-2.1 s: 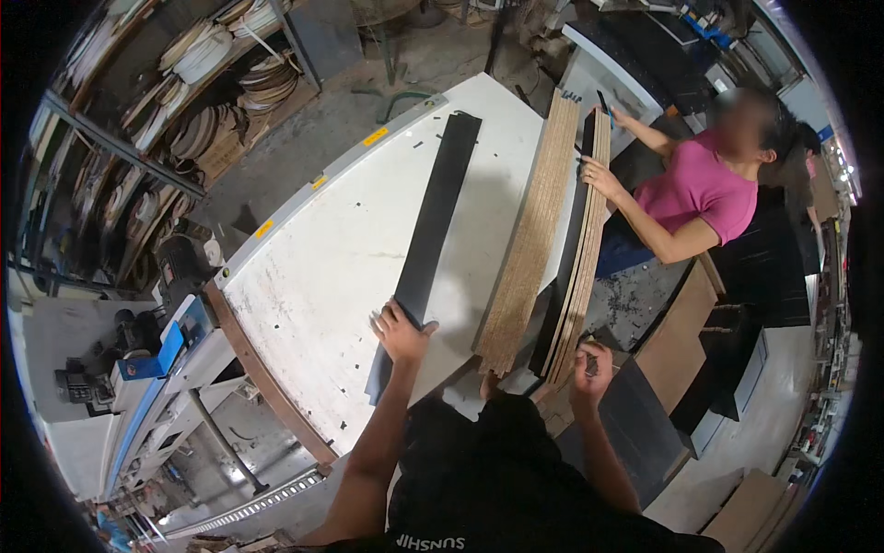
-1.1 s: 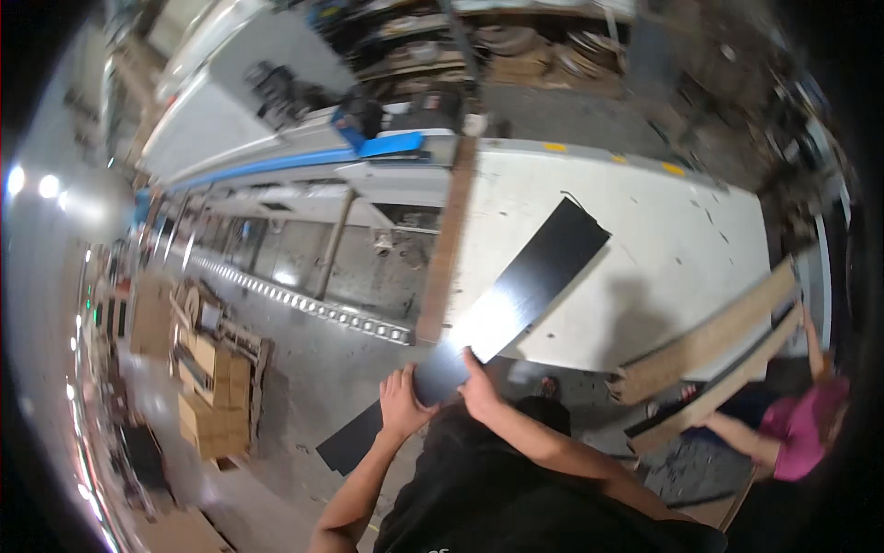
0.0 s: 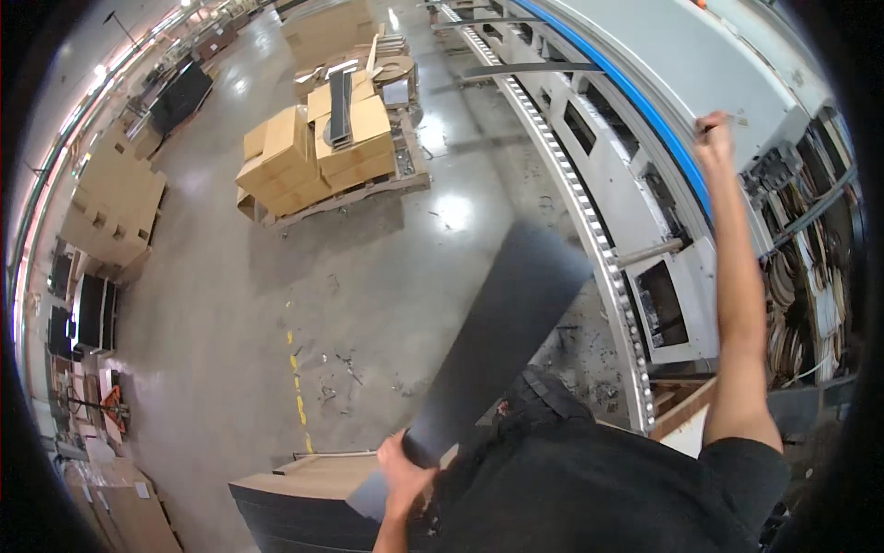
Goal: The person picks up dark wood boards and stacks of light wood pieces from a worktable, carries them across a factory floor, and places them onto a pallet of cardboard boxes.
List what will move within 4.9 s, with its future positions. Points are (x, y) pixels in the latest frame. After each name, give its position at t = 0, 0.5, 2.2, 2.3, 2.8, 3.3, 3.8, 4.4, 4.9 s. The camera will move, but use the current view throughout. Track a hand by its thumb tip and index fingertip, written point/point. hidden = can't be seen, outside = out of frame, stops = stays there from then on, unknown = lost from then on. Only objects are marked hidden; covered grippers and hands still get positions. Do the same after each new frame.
bundle of dark wood boards: (470, 371) (362, 289) (362, 128) (346, 134) (316, 121) (329, 119) stops
left hand: (435, 457)/(406, 433) (346, 380)/(315, 356) (286, 158)/(291, 160) (280, 162)/(285, 164) (323, 125)/(312, 132) (338, 119)/(321, 124) (377, 118)/(379, 122) (394, 167)/(407, 165) (441, 180)/(446, 177)
right hand: (706, 109)/(712, 117) (419, 166)/(406, 151) (515, 14)/(512, 27) (539, 2)/(542, 13) (429, 108)/(428, 118) (415, 180)/(405, 194) (403, 152)/(389, 160) (409, 165)/(407, 161) (411, 315)/(411, 320)

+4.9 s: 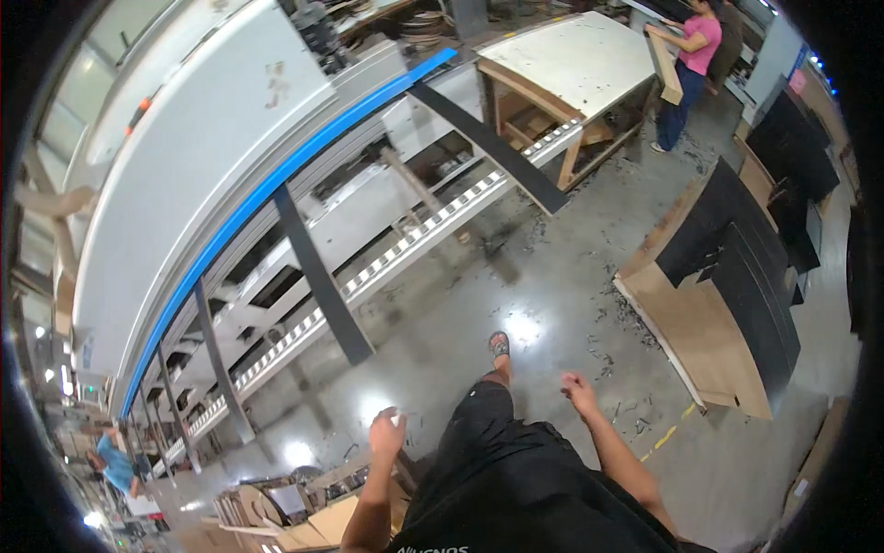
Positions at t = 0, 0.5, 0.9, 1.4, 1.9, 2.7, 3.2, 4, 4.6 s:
long dark wood board: (490, 142) (490, 142) (482, 144) (534, 113) (547, 98) (539, 103) (539, 103) (539, 103) hidden
long dark wood board: (318, 274) (318, 274) (318, 274) (318, 274) (318, 274) (318, 274) (450, 205) (536, 94) (558, 61)
left hand: (406, 414)/(397, 411) (509, 208)/(498, 208) (512, 143)/(480, 150) (563, 114)/(535, 118) (571, 95)/(546, 102) (492, 175)/(462, 182) (542, 163)/(511, 174) (582, 109)/(559, 112) (576, 112)/(554, 116)
right hand: (565, 379)/(564, 379) (639, 374)/(634, 379) (636, 328)/(634, 334) (676, 190)/(673, 198) (679, 213)/(681, 216) (637, 134)/(634, 138) (658, 175)/(658, 176) (607, 146)/(606, 154) (630, 152)/(629, 160)

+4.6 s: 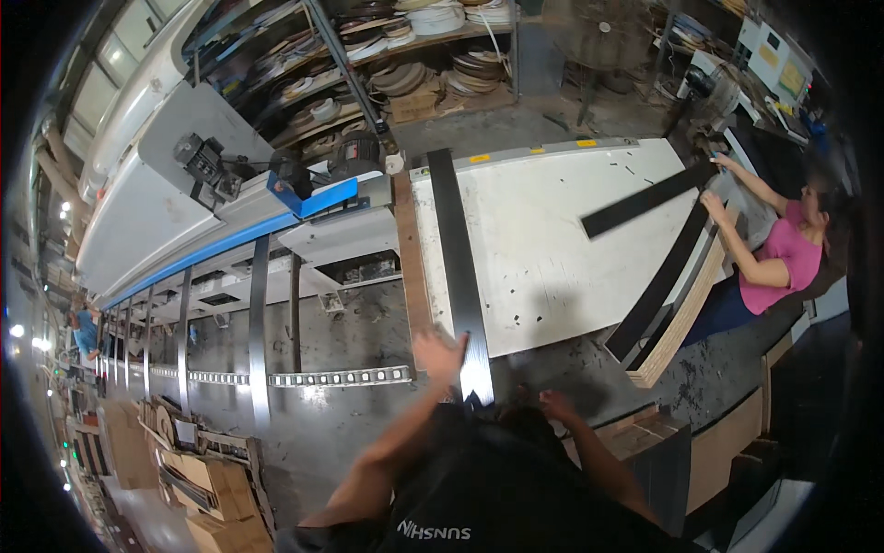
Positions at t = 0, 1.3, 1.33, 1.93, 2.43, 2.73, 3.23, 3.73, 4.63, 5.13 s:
long dark wood board: (257, 332) (384, 307) (392, 304) (447, 283) (463, 255) (433, 269) (389, 274) (370, 296) (433, 268) (523, 277)
long dark wood board: (184, 343) (184, 343) (184, 343) (184, 343) (184, 343) (184, 343) (184, 343) (184, 343) (361, 323) (402, 308)
left hand: (463, 337)/(428, 329) (396, 340)/(366, 338) (403, 338)/(372, 336) (437, 325)/(394, 329) (464, 318)/(421, 312) (451, 337)/(407, 331) (438, 374)/(396, 356) (447, 397)/(410, 370) (369, 382)/(340, 371) (403, 402)/(367, 389)
right hand: (539, 394)/(537, 397) (575, 433)/(573, 436) (577, 433)/(576, 436) (588, 433)/(585, 435) (592, 435)/(590, 431) (578, 436)/(578, 427) (563, 400)/(565, 401) (462, 322)/(458, 321) (500, 307)/(504, 309) (493, 325)/(492, 326)

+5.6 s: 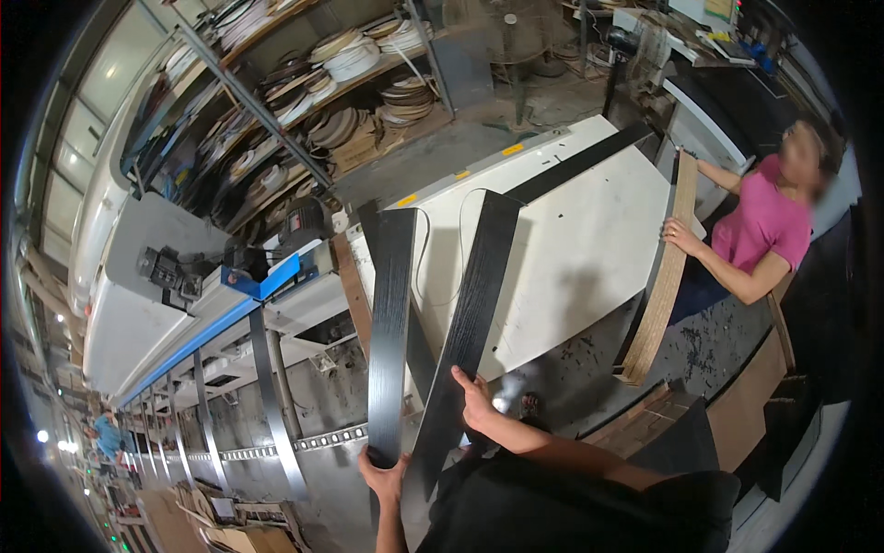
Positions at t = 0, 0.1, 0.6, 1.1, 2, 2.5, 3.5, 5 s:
long dark wood board: (466, 339) (471, 335) (509, 345) (527, 361) (607, 252) (633, 225) (614, 253) (603, 240)
long dark wood board: (388, 359) (397, 354) (439, 339) (519, 357) (614, 242) (636, 216) (608, 248) (597, 237)
long dark wood board: (272, 401) (272, 401) (272, 401) (272, 401) (272, 401) (272, 401) (272, 401) (412, 314)
left hand: (405, 456)/(367, 448) (410, 453)/(373, 442) (446, 419)/(432, 405) (490, 415)/(481, 394) (541, 343)/(532, 333) (585, 302)/(572, 296) (396, 373)/(364, 375) (420, 355)/(399, 357)
right hand: (455, 369)/(456, 365) (457, 372)/(458, 367) (499, 361)/(491, 361) (545, 345)/(510, 346) (616, 252)/(599, 262) (588, 314)/(585, 312) (592, 281)/(606, 287) (515, 326)/(528, 307)

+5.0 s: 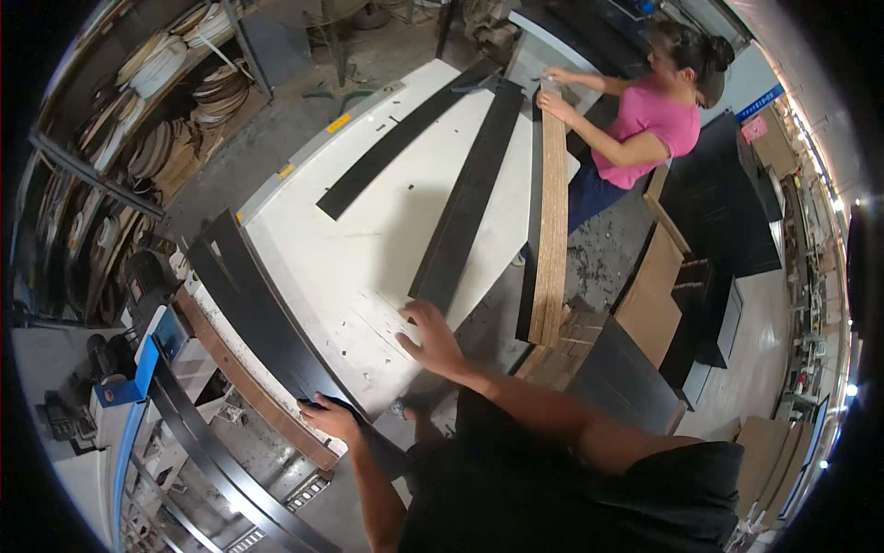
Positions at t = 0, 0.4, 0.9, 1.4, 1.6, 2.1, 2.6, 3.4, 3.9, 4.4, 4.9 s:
long dark wood board: (287, 346) (280, 348) (270, 349) stops
long dark wood board: (401, 134) (401, 134) (401, 134) (401, 134) (403, 132) (383, 170) (366, 311) (342, 519) outside outside outside
left hand: (316, 395)/(297, 403) (336, 391)/(295, 399) (335, 392)/(298, 407) (354, 275)/(308, 265) (360, 208)/(324, 174) (342, 290)/(311, 269) (406, 479)/(378, 479) outside outside outside outside
right hand: (402, 334)/(408, 310) (373, 396)/(371, 379) (415, 410)/(414, 394) (422, 420)/(420, 408) (438, 411)/(434, 396) (436, 315)/(429, 298) (360, 244)/(339, 264) (206, 339)/(196, 350) (109, 434)/(128, 432) outside outside

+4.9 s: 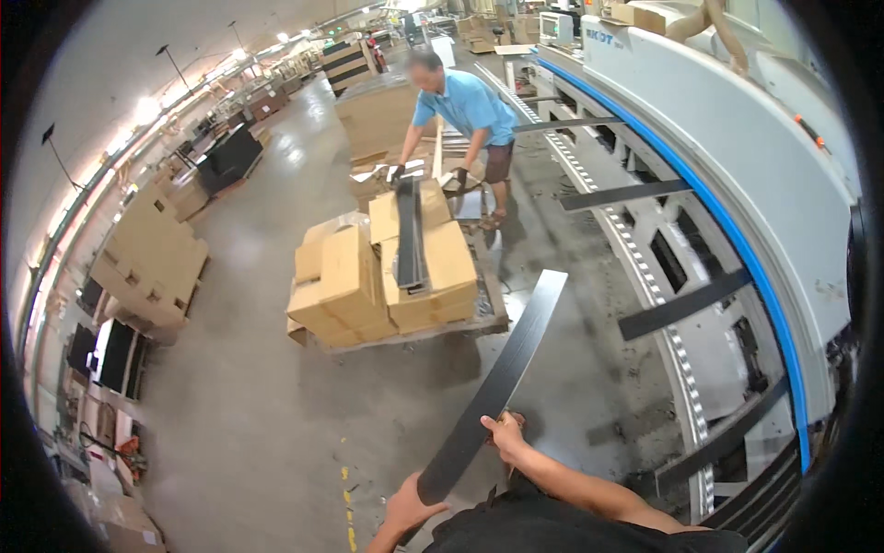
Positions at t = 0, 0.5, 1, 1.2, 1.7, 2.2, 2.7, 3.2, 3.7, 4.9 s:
bundle of dark wood boards: (409, 232) (409, 232) (409, 232) (409, 232) (426, 240) (433, 234) (435, 164) hidden hidden hidden
long dark wood board: (490, 398) (409, 254) (397, 220) (395, 224) (409, 235) (421, 239) (435, 158) hidden hidden hidden
left hand: (451, 504)/(423, 476) (412, 337)/(394, 333) (399, 264)/(381, 262) (404, 265)/(387, 265) (410, 271)/(398, 279) (416, 248)/(400, 249) (411, 326)/(406, 328) (522, 332)/(522, 326) (672, 462)/(680, 452) outside
right hand: (484, 416)/(486, 416) (487, 331)/(486, 335) (599, 456)/(593, 454) (529, 399)/(539, 407) (420, 274)/(442, 276) (426, 250)/(438, 260) (503, 360)/(502, 369) (484, 475)/(478, 474) (550, 551)/(546, 550) outside

